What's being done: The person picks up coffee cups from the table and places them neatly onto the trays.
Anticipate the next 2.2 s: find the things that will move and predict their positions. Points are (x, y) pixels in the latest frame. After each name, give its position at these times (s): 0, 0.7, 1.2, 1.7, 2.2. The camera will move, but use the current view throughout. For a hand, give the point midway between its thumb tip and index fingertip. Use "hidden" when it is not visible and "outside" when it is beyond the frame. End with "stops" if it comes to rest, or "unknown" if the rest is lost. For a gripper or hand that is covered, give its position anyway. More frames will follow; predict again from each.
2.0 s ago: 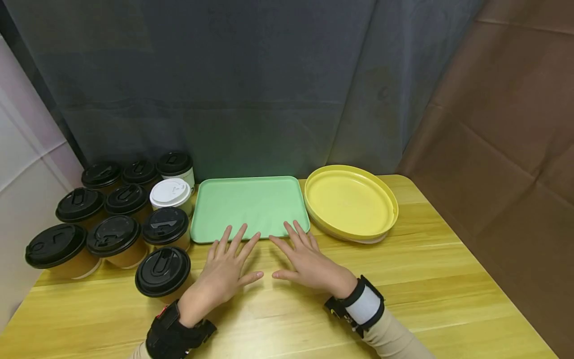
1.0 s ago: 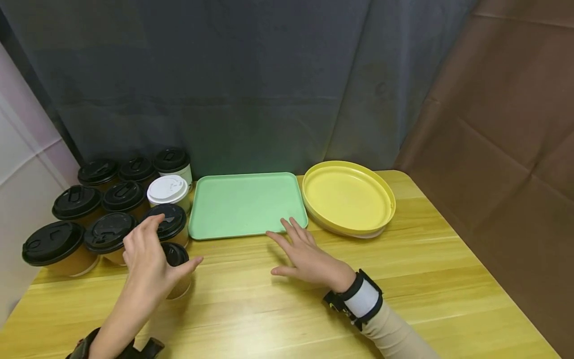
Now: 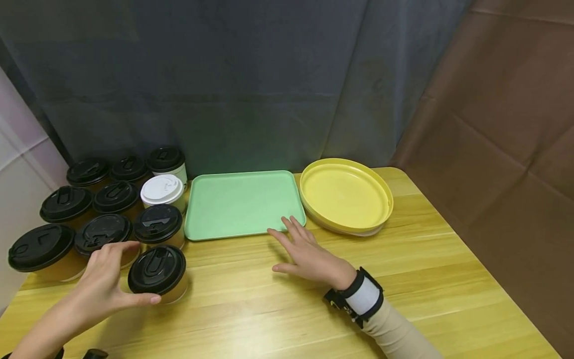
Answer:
brown paper cup with black lid: (161, 275) (160, 277) (161, 277) (166, 276) (197, 264)
left hand: (155, 271) (153, 279) (164, 274) (172, 274) (204, 264)

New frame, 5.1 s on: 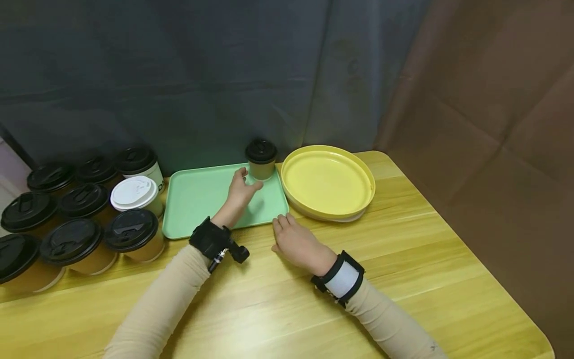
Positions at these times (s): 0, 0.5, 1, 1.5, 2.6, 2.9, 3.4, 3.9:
brown paper cup with black lid: (136, 235) (136, 235) (136, 235) (136, 235) (137, 234) (144, 231) (203, 208) (247, 191)
left hand: (259, 175) (223, 228) (144, 250) (136, 252) (148, 235) (155, 232) (212, 210) (254, 193)

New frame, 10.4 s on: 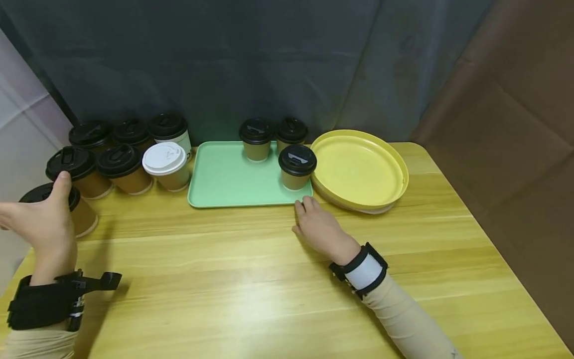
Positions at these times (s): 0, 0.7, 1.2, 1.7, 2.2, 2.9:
brown paper cup with black lid: (59, 206) (55, 210) (62, 209) (120, 183) (216, 177) (255, 170)
left hand: (23, 180) (50, 211) (70, 211) (135, 185) (226, 176) (267, 173)

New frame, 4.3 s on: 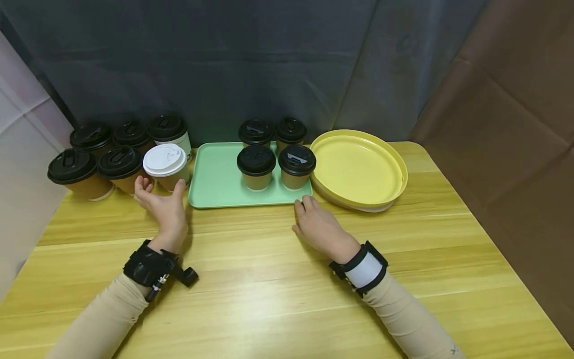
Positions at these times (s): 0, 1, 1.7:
paper cup with white lid: (167, 166) (169, 164) (208, 148)
left hand: (168, 177) (178, 169) (216, 152)

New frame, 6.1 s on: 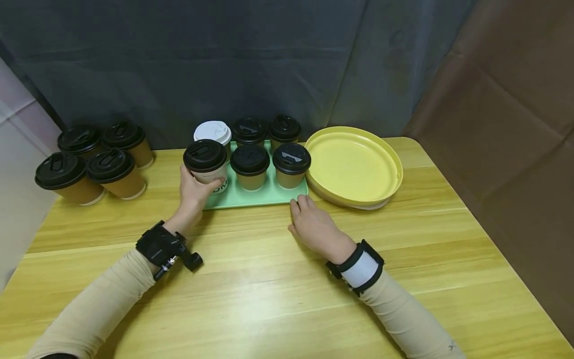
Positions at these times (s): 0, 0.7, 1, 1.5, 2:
left hand: (215, 170) (133, 165) (109, 171) (126, 178) (127, 172)

